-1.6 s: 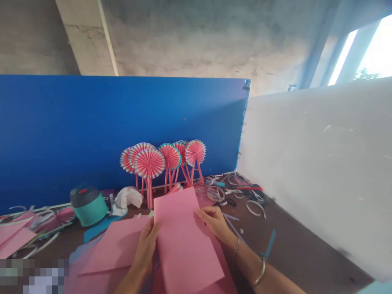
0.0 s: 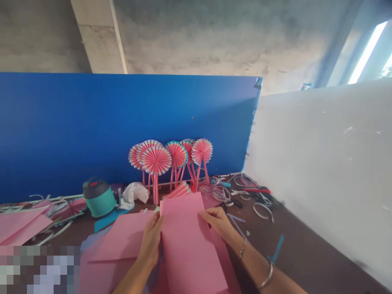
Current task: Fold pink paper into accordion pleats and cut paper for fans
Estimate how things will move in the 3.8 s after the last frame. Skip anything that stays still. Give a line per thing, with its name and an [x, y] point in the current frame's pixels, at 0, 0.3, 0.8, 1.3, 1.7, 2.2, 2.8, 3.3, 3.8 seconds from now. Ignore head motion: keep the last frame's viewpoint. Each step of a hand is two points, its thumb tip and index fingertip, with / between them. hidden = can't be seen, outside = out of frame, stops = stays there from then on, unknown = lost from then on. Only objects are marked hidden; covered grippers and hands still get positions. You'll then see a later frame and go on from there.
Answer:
pink paper sheet: [190, 243] [190, 246] [190, 248] [190, 247] [191, 247] [191, 247] [190, 248] [192, 235] [192, 226]
left hand: [168, 213]/[171, 209] [165, 212]/[171, 214] [162, 212]/[165, 212] [160, 211]/[165, 210] [163, 212]/[165, 218] [162, 212]/[166, 216] [161, 211]/[163, 216] [174, 217]/[174, 231] [180, 222]/[180, 232]
right hand: [199, 211]/[209, 227] [198, 214]/[209, 229] [197, 216]/[208, 230] [197, 215]/[210, 229] [198, 214]/[210, 228] [199, 214]/[210, 228] [198, 215]/[208, 230] [204, 207]/[213, 219] [207, 201]/[212, 216]

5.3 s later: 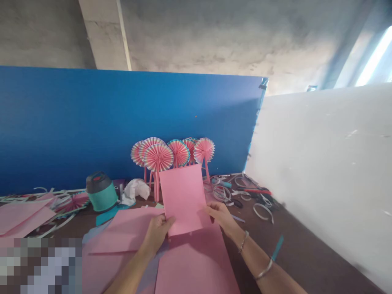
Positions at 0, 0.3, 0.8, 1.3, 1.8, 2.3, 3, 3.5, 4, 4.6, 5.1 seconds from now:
pink paper sheet: [184, 200] [183, 198] [185, 197] [182, 194] [182, 194] [184, 194] [185, 202] [184, 212] [187, 211] [189, 200] [192, 202]
left hand: [178, 216]/[175, 227] [178, 220]/[177, 221] [178, 224]/[176, 223] [176, 219]/[175, 220] [176, 221]/[176, 218] [179, 222]/[178, 221] [176, 219]/[176, 224] [165, 212]/[160, 229] [172, 216]/[165, 231] [181, 218]/[178, 235] [185, 222]/[182, 242]
right hand: [201, 207]/[206, 216] [202, 207]/[207, 216] [204, 204]/[209, 214] [206, 202]/[209, 218] [203, 210]/[209, 218] [201, 207]/[206, 217] [204, 208]/[208, 216] [205, 214]/[210, 220] [211, 207]/[214, 213] [187, 229]/[191, 236] [188, 225]/[195, 238]

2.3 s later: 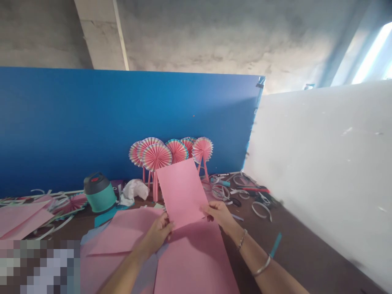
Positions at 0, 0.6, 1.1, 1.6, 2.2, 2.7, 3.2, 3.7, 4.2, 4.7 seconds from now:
pink paper sheet: [183, 194] [183, 202] [183, 212] [186, 211] [188, 199] [191, 202] [188, 202] [179, 197] [178, 196] [187, 191]
left hand: [178, 222]/[177, 220] [175, 219]/[175, 223] [164, 212]/[158, 229] [171, 216]/[164, 231] [179, 218]/[178, 234] [184, 221]/[181, 242] [184, 222]/[177, 242] [177, 216]/[179, 232] [174, 214]/[171, 231] [160, 207]/[160, 222]
right hand: [200, 206]/[205, 216] [202, 207]/[207, 215] [204, 213]/[209, 219] [210, 206]/[213, 212] [185, 228]/[190, 236] [187, 224]/[194, 237] [188, 223]/[196, 237] [196, 213]/[204, 224] [200, 208]/[200, 216] [202, 206]/[205, 216]

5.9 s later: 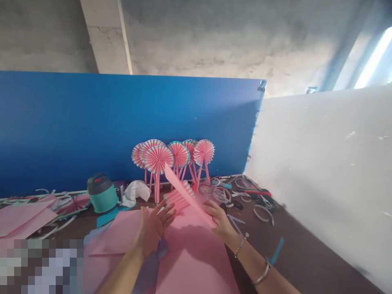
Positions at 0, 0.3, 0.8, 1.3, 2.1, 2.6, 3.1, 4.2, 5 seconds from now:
pink paper sheet: [189, 196] [177, 214] [170, 208] [184, 244] [190, 199] [194, 207] [189, 204] [189, 221] [192, 230]
left hand: [145, 205]/[166, 201] [169, 218]/[173, 210] [164, 212]/[164, 204] [178, 235]/[183, 221] [181, 226]/[181, 222] [187, 228]/[183, 226] [175, 222]/[174, 214] [164, 216]/[165, 218] [170, 221]/[172, 216]
right hand: [206, 215]/[196, 207] [208, 220]/[193, 203] [208, 202]/[205, 203] [205, 206]/[206, 207] [216, 197]/[219, 199] [189, 228]/[192, 231] [214, 205]/[220, 213] [211, 226]/[213, 226] [187, 212]/[188, 215]

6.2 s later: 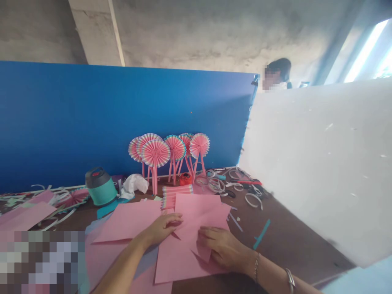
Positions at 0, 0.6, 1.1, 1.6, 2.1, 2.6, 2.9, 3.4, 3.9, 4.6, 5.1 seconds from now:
pink paper sheet: [201, 237] [211, 230] [221, 223] [198, 233] [197, 232] [195, 233] [195, 233] [193, 233] [181, 232] [173, 232] [173, 232]
pink paper sheet: [199, 208] [202, 212] [188, 220] [215, 217] stops
black-handled scissors: [224, 194] [224, 194] [224, 194] [224, 194] [224, 194] [224, 194] [223, 194] [224, 191] [220, 190] [212, 202] [212, 202]
left hand: [176, 228]/[184, 222] [176, 229]/[185, 226] [171, 231]/[180, 234] [178, 229]/[186, 225] [178, 228]/[181, 232] [180, 229]/[178, 216] [179, 232]/[176, 221] [172, 228]/[174, 221] [166, 211]/[166, 206] [159, 210]/[161, 205] [158, 210]/[161, 205]

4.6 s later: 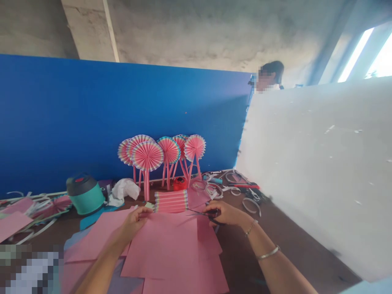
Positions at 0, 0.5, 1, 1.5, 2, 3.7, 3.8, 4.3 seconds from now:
pink paper sheet: [164, 243] [164, 243] [170, 255] [168, 256] [168, 252] [160, 231] stops
black-handled scissors: [206, 212] [206, 212] [187, 221] [192, 217] [201, 208] stops
left hand: [148, 219]/[152, 213] [148, 219]/[152, 213] [174, 229]/[173, 221] [154, 212]/[156, 215] [153, 222]/[143, 226] [143, 206]/[141, 210] unknown
right hand: [210, 226]/[202, 214] [210, 225]/[201, 213] [199, 229]/[187, 220] [199, 225]/[190, 216] [205, 215]/[199, 206] [205, 217]/[198, 211] [204, 219]/[198, 211] [204, 221]/[198, 211]

